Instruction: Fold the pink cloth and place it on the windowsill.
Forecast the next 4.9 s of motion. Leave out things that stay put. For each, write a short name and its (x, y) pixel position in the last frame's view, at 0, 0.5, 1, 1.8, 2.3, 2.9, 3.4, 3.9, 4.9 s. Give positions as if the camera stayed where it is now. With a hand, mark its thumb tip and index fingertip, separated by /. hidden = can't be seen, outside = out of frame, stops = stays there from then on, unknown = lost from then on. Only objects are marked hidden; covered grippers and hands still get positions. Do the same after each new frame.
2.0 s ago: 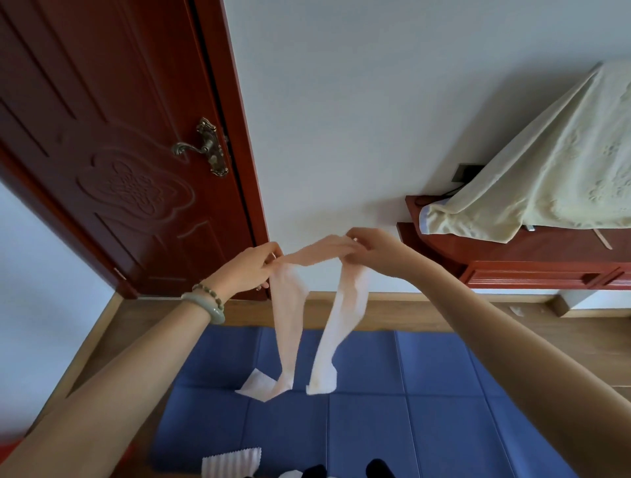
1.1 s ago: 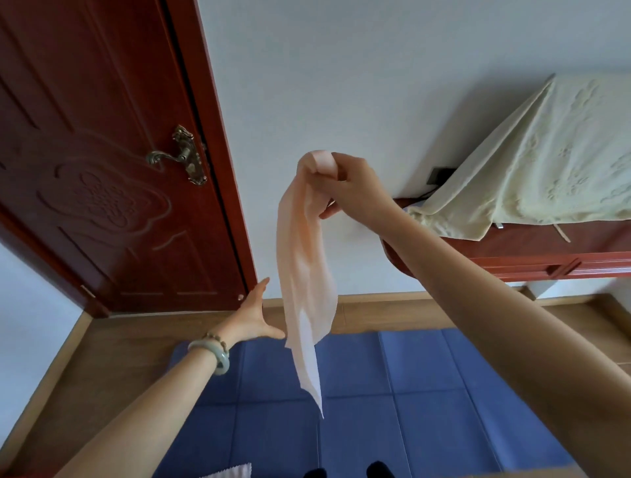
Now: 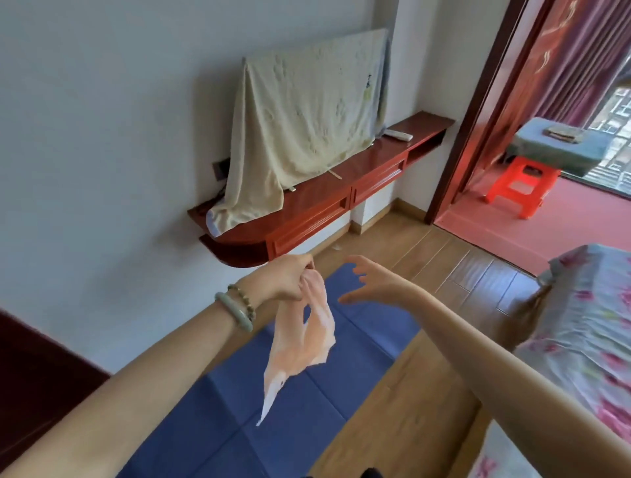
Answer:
long pale pink cloth: (298, 333) (419, 280) (497, 217) (536, 180) (590, 140) (612, 109) outside outside outside
left hand: (299, 285)/(311, 273) (421, 233)/(447, 217) (480, 256)/(486, 234) (544, 165)/(554, 164) (587, 122)/(593, 116) (599, 102)/(603, 99) outside outside outside
right hand: (338, 300)/(343, 259) (415, 239)/(419, 236) (524, 155)/(525, 152) (583, 188)/(581, 176) (584, 132)/(579, 131) (611, 99)/(607, 101) outside outside outside

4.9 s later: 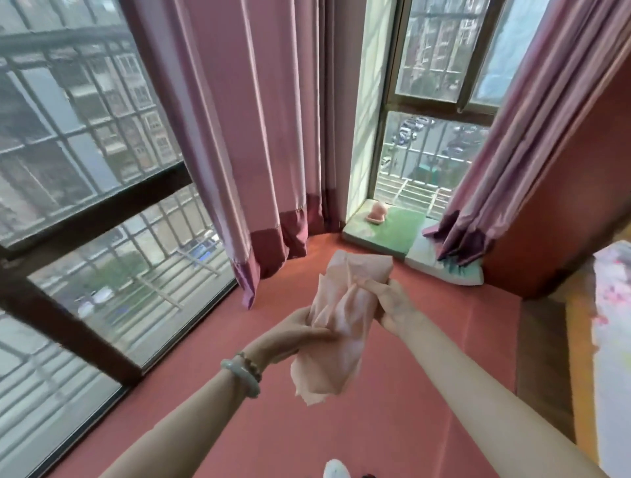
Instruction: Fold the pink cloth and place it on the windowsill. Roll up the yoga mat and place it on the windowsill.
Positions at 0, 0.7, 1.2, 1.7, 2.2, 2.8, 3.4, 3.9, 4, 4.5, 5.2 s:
long pale pink cloth: (338, 320) (340, 179) (357, 152) (373, 154) (380, 172) (371, 222) (368, 229) (369, 219) (369, 219) (369, 219) hidden
left hand: (340, 334)/(341, 318) (338, 181)/(341, 179) (350, 153)/(355, 146) (363, 152)/(360, 152) (371, 167)/(367, 169) (368, 216)/(366, 215) (360, 227)/(365, 223) (370, 193)/(366, 194) (378, 176)/(374, 179) (422, 96)/(429, 91) (451, 84)/(488, 80)
right hand: (352, 282)/(352, 275) (354, 167)/(359, 167) (375, 144)/(375, 145) (386, 149)/(388, 154) (389, 172)/(391, 174) (380, 225)/(381, 226) (373, 233)/(373, 230) (383, 195)/(382, 195) (389, 175)/(389, 175) (433, 96)/(446, 85) (455, 100)/(484, 86)

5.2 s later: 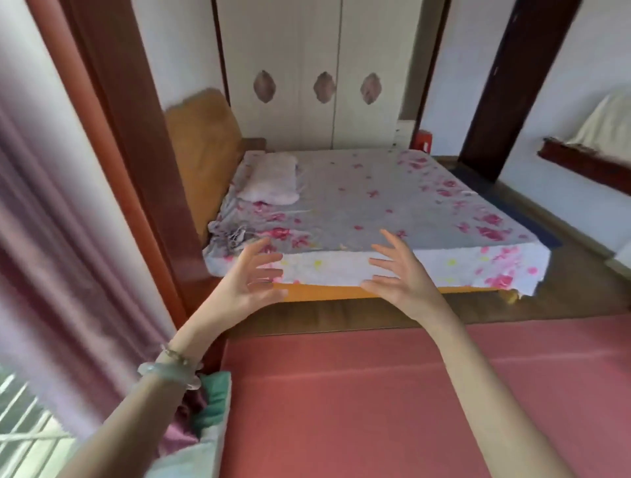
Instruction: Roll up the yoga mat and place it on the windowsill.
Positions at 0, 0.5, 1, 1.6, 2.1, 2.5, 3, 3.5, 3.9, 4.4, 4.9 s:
left hand: (291, 292)/(273, 238) (526, 227)/(520, 193) (583, 202)/(576, 180) (620, 185)/(619, 169) outside (628, 166)/(623, 154) (611, 145)/(606, 135) (583, 132)/(575, 126) (545, 126)/(538, 121) (507, 115)/(503, 109) (480, 112)/(477, 108)
right hand: (358, 280)/(378, 226) (588, 249)/(615, 210) outside outside outside outside outside (604, 127)/(606, 118) (562, 120)/(562, 113) (523, 113)/(524, 107) (496, 108)/(498, 103)

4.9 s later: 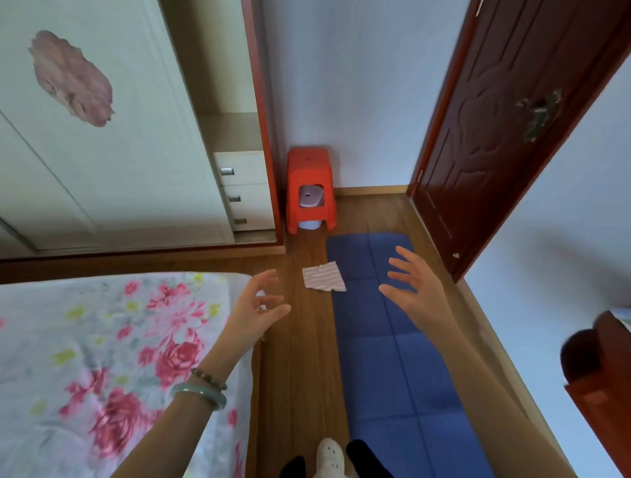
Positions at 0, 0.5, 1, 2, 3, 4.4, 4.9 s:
pink and white striped rag: (324, 278) (324, 278) (324, 278) (323, 280) (290, 291) stops
left hand: (290, 302)/(279, 272) (285, 213)/(278, 195) (287, 190)/(287, 181) (310, 279)/(305, 279) (298, 234)/(296, 230) (386, 106)/(390, 98) (436, 92)/(448, 90)
right hand: (380, 288)/(395, 248) (341, 202)/(351, 181) (330, 185)/(337, 172) (336, 278)/(341, 275) (320, 242)/(322, 238) (421, 126)/(437, 118) (449, 113)/(466, 109)

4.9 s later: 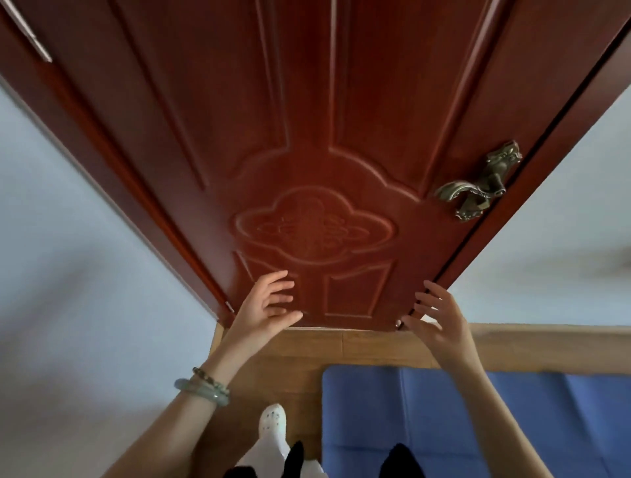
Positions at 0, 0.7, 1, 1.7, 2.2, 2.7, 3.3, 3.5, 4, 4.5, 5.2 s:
blue and green yoga mat: (493, 429) (493, 429) (493, 429) (493, 429) (493, 429) (493, 429) (493, 429) (493, 429) (409, 453) stops
left hand: (302, 315)/(288, 274) (326, 241)/(335, 212) (345, 257)/(363, 235) (343, 362)/(364, 353) (371, 385)/(386, 377) (373, 393)/(386, 393) (314, 425)/(332, 432) (318, 425)/(332, 431) (338, 424)/(340, 425) (346, 426)/(348, 428) (338, 428)/(347, 429)
right hand: (402, 321)/(420, 284) (402, 276)/(434, 254) (426, 315)/(467, 304) outside outside outside (352, 458)/(360, 455) (350, 455)/(361, 453) (349, 452)/(363, 450) (345, 459)/(345, 463) (331, 476)/(347, 477)

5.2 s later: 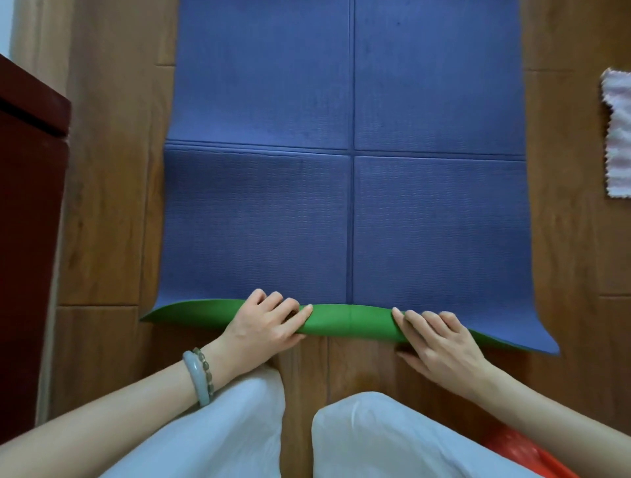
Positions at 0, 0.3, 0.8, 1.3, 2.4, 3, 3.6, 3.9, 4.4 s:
blue and green yoga mat: (351, 158) (352, 171) (352, 174) (352, 159) (352, 128) (353, 108) (351, 109) (351, 105) (343, 134)
left hand: (306, 325)/(307, 301) (286, 325)/(286, 303) (281, 327)/(286, 311) (286, 280)/(283, 278) (292, 240)/(289, 234) (301, 224)/(288, 218) (310, 240)/(290, 203) (314, 224)/(286, 205) (302, 276)/(292, 240)
right hand: (400, 342)/(401, 304) (405, 334)/(406, 310) (436, 327)/(436, 314) (436, 294)/(441, 283) (418, 245)/(419, 233) (425, 233)/(411, 221) (402, 227)/(402, 209) (426, 247)/(412, 198) (414, 298)/(402, 261)

